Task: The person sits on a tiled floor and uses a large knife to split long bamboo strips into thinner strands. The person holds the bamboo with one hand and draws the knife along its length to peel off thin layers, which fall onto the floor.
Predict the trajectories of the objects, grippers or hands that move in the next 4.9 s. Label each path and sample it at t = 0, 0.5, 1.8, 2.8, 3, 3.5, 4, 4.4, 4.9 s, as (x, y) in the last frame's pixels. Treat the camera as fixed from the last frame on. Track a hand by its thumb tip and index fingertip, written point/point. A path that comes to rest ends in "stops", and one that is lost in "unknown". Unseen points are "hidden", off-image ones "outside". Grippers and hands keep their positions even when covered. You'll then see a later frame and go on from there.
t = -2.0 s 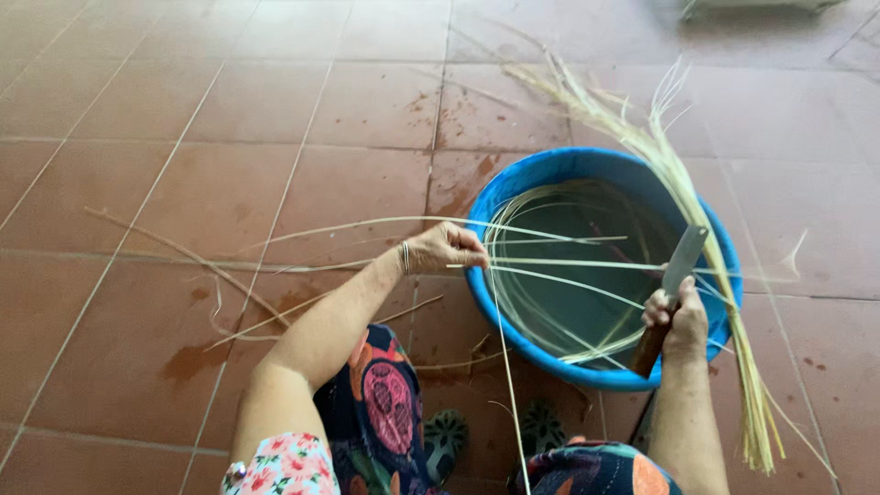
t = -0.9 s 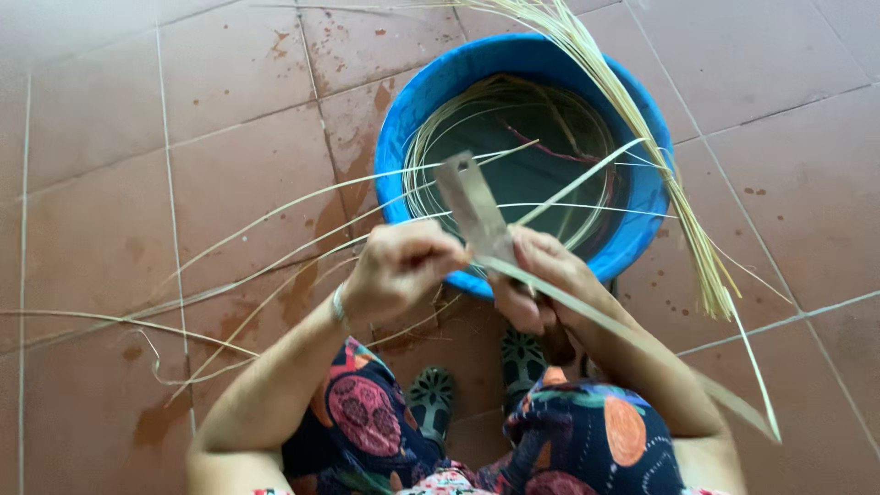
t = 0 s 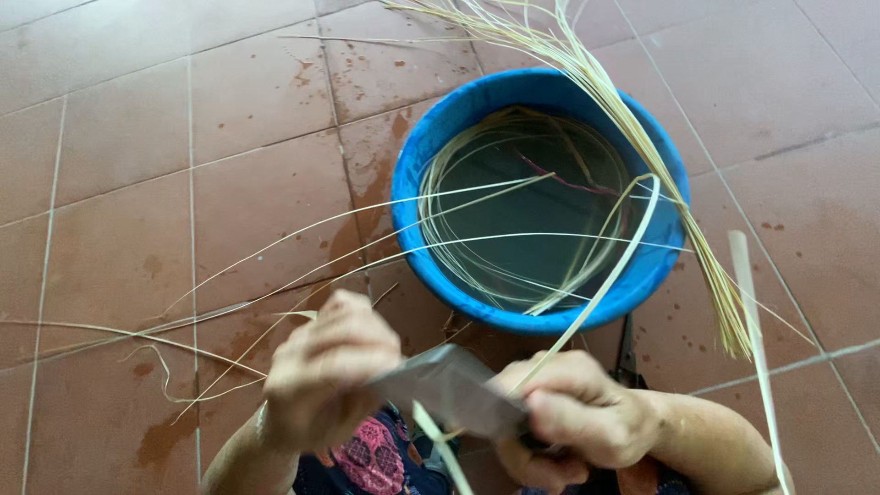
large knife with wooden handle: (481, 406) (527, 269) (576, 201) (624, 215) (626, 217) (582, 225) (502, 261) (460, 400) (511, 352)
long bamboo strip: (447, 435) (439, 338) (463, 256) (447, 231) (444, 232) (441, 215) (475, 243) (455, 428) (458, 397)
left hand: (401, 389)/(398, 369) (437, 347)/(425, 334) (446, 260)/(448, 256) (435, 242)/(436, 239) (433, 244)/(434, 240) (435, 223)/(437, 223) (466, 254)/(465, 251) (440, 407)/(442, 393) (426, 339)/(422, 324)
right hand: (538, 404)/(475, 438) (554, 253)/(494, 253) (597, 173)/(562, 172) (642, 186)/(621, 192) (645, 191)/(620, 194) (604, 193)/(549, 185) (522, 238)/(480, 241) (521, 392)/(480, 406) (556, 358)/(490, 378)

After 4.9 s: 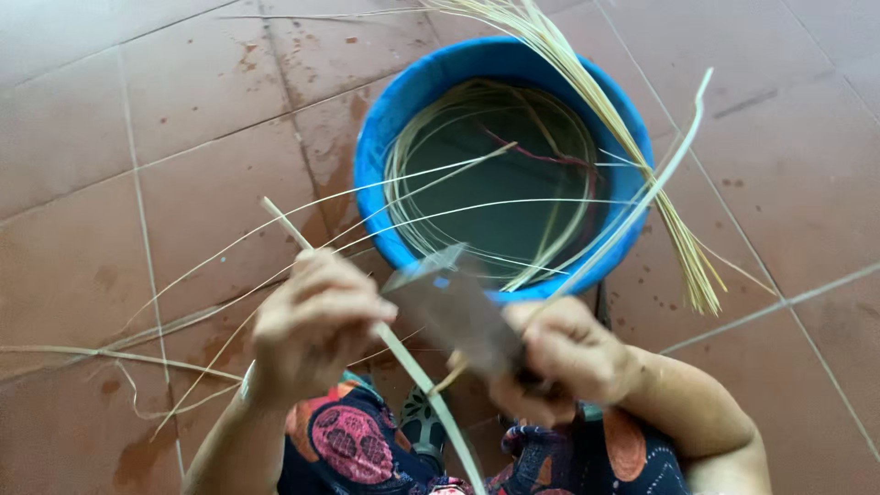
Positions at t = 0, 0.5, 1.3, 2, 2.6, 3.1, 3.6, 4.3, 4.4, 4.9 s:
large knife with wooden handle: (481, 337) (507, 228) (517, 177) (520, 192) (549, 212) (460, 256) (467, 241) (501, 210) (497, 224) (455, 235)
long bamboo strip: (430, 391) (415, 291) (386, 235) (393, 232) (399, 233) (417, 230) (418, 230) (432, 191) (419, 199) (403, 205)
left hand: (393, 332)/(386, 317) (395, 299)/(389, 291) (368, 252)/(360, 251) (370, 241)/(379, 245) (384, 238)/(391, 239) (409, 237)/(404, 231) (413, 240)/(411, 226) (400, 221)/(399, 228) (388, 208)/(391, 214) (387, 229)/(391, 228)
right hand: (528, 338)/(463, 366) (532, 199)/(475, 205) (534, 139)/(501, 152) (527, 157)/(504, 164) (567, 176)/(533, 176) (456, 230)/(424, 234) (465, 205)/(439, 218) (502, 177)/(473, 178) (495, 184)/(463, 188) (463, 212)/(429, 210)

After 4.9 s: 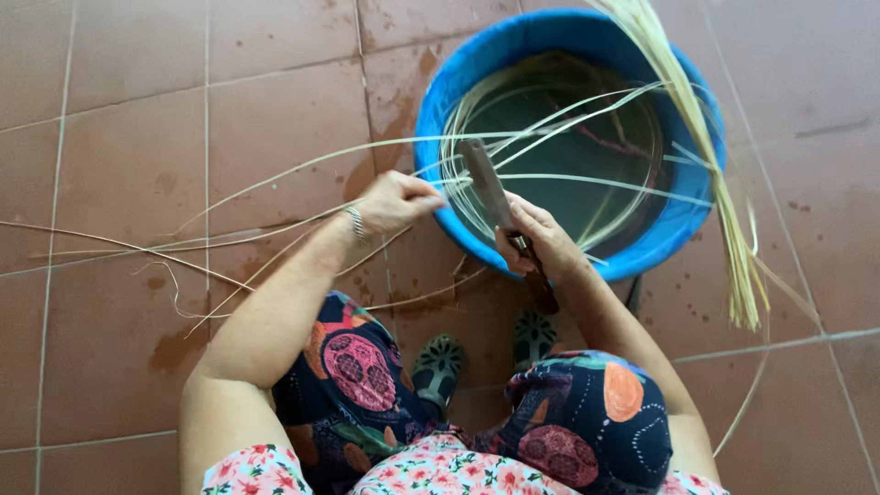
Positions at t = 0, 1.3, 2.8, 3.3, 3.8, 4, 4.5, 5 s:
large knife with wooden handle: (506, 224) (515, 200) (510, 222) (539, 253) (546, 273) (571, 303) (672, 357) (687, 409)
loose bunch of thin bamboo strands: (282, 230) (282, 230) (301, 263) (305, 253) (333, 270) (340, 267) (417, 233) (410, 135)
left hand: (440, 206)/(442, 207) (140, 268)/(120, 256) (371, 298)/(373, 297) (335, 270)/(336, 254) (379, 312)/(384, 310) (381, 305)/(383, 310) (386, 254)/(388, 252) (412, 129)/(406, 127)
right hand: (520, 203)/(485, 196) (550, 177)/(517, 182) (530, 205)/(506, 210) (556, 236)/(534, 233) (562, 268)/(542, 259) (576, 305)/(572, 280) (634, 359)/(669, 344) (657, 327)/(687, 315)

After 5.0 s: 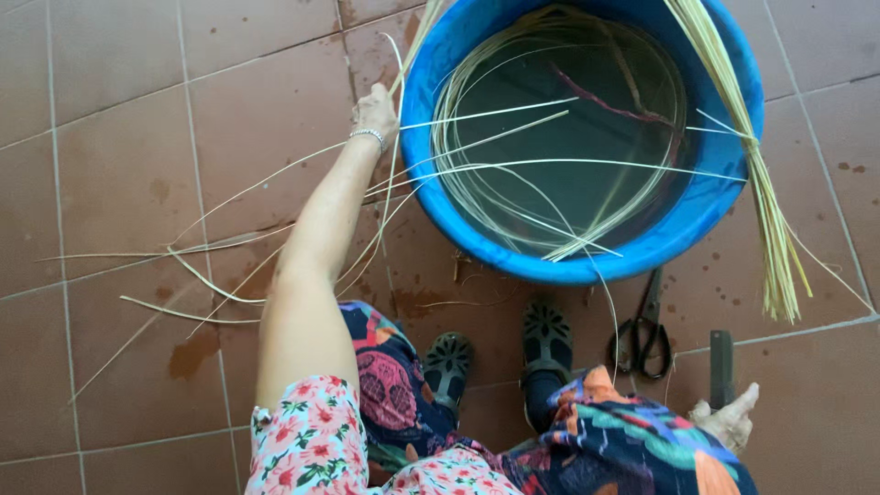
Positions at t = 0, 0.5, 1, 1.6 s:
large knife with wooden handle: (720, 392) (717, 360) (731, 343) (740, 440)
loose bunch of thin bamboo strands: (385, 117) (418, 102) (431, 147) (386, 166)
left hand: (392, 100)/(385, 98) (428, 99)/(428, 96) (441, 151)/(438, 157) (406, 186)/(413, 185)
right hand: (683, 301)/(717, 285) (700, 313)/(721, 301) (724, 303)/(737, 290) (517, 165)/(499, 173)

